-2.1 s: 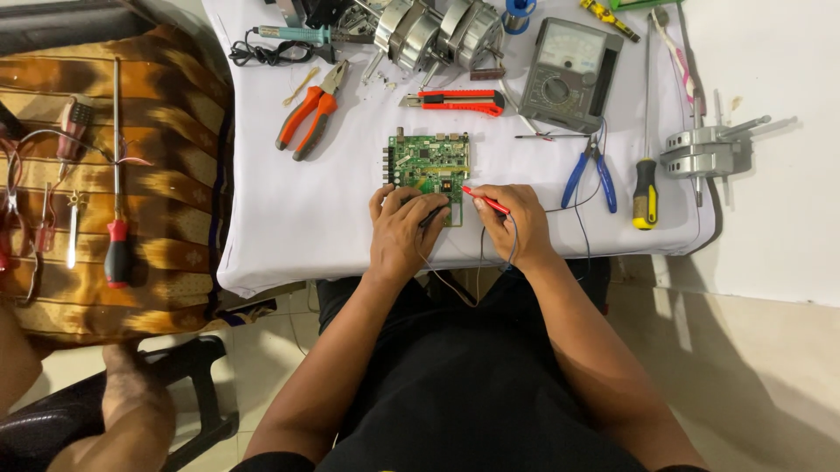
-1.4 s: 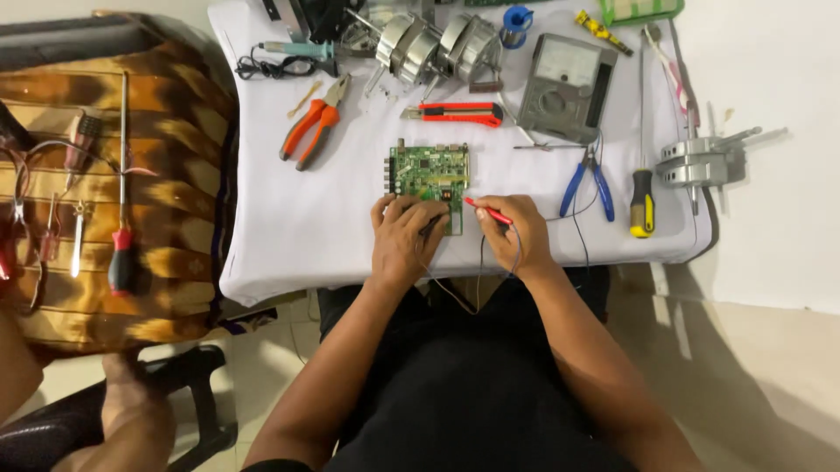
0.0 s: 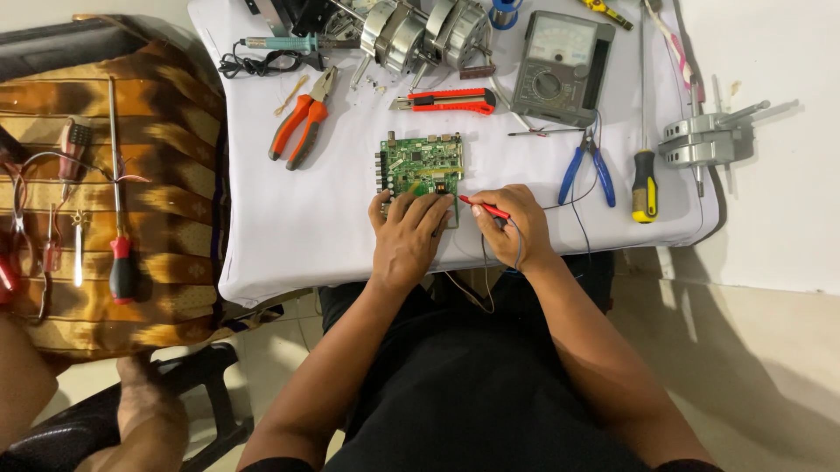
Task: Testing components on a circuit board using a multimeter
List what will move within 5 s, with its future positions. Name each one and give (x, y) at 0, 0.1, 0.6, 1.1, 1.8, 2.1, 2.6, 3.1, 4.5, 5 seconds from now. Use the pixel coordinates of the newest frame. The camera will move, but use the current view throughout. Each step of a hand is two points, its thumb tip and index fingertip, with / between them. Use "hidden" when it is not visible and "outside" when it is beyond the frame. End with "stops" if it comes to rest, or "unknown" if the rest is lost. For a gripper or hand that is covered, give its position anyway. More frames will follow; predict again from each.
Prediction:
red multimeter probe: (487, 207) (488, 207) (488, 208) (485, 210) (490, 204) (475, 223) (490, 206) (487, 205) hidden hidden
black multimeter probe: hidden hidden hidden (440, 224) (437, 223) (422, 223) (424, 228) (425, 226) hidden hidden
right hand: (472, 207)/(470, 200) (473, 206)/(471, 200) (474, 207)/(473, 200) (473, 209)/(470, 203) (475, 202)/(471, 196) (461, 224)/(461, 223) (475, 208)/(474, 199) (472, 206)/(469, 196) unknown

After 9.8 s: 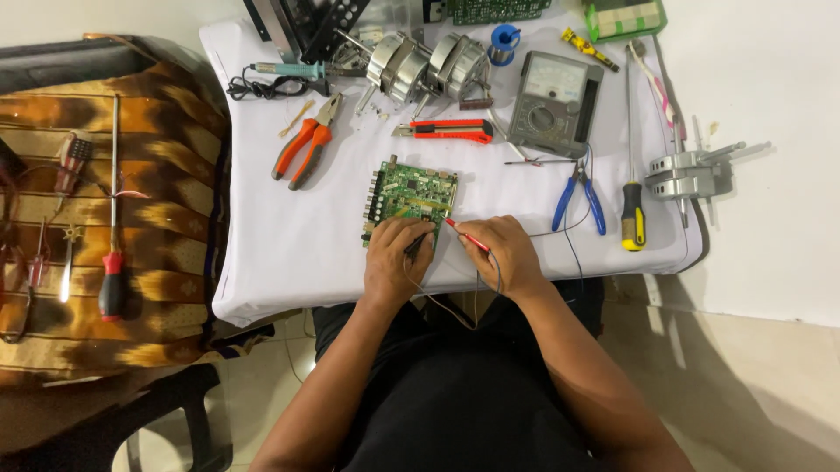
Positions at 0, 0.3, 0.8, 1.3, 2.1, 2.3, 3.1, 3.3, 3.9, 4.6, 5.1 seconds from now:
green circuit board: (409, 206) (409, 206) (409, 206) (409, 206) (409, 206) (409, 206) (409, 206) (409, 206) (404, 228) (420, 216) (422, 204)
red multimeter probe: (470, 237) (470, 236) (472, 240) (472, 241) hidden hidden (461, 246) (485, 245) stops
black multimeter probe: (415, 244) (415, 244) (416, 246) (416, 249) hidden hidden hidden (422, 244) (397, 262) (385, 247) (396, 249)
left hand: (433, 234)/(435, 226) (432, 232)/(435, 227) (433, 233)/(438, 229) (431, 240)/(433, 234) (424, 191)/(425, 187) (431, 205)/(431, 203) (433, 234)/(434, 230) (436, 242)/(441, 229) (417, 252)/(419, 244) (406, 236)/(404, 229) (415, 238)/(414, 235)
right hand: (463, 237)/(457, 229) (464, 239)/(456, 231) (462, 239)/(457, 231) (465, 243)/(459, 232) (464, 184)/(459, 172) (469, 202)/(465, 191) (465, 240)/(460, 233) (470, 245)/(462, 236) (473, 242)/(468, 233) (477, 241)/(477, 229) (468, 240)/(466, 235)

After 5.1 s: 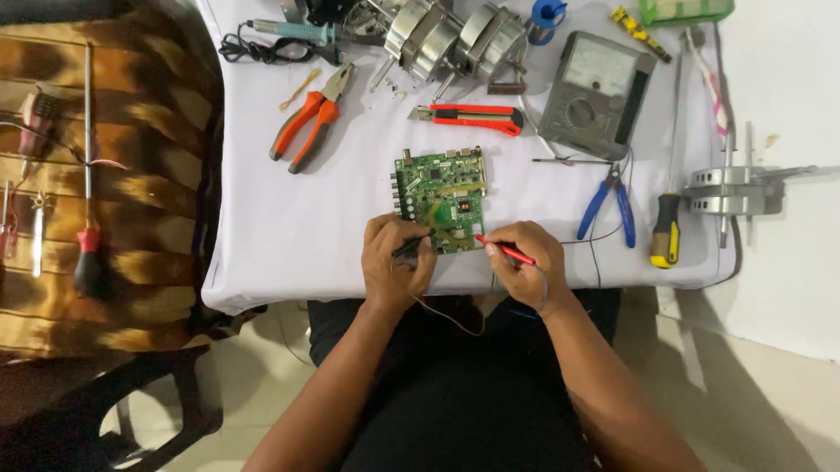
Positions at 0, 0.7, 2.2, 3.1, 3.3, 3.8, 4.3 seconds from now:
red multimeter probe: (509, 250) (507, 236) (492, 249) stops
right hand: (487, 244)/(485, 238) (488, 230)/(484, 225) (473, 241)/(472, 241) stops

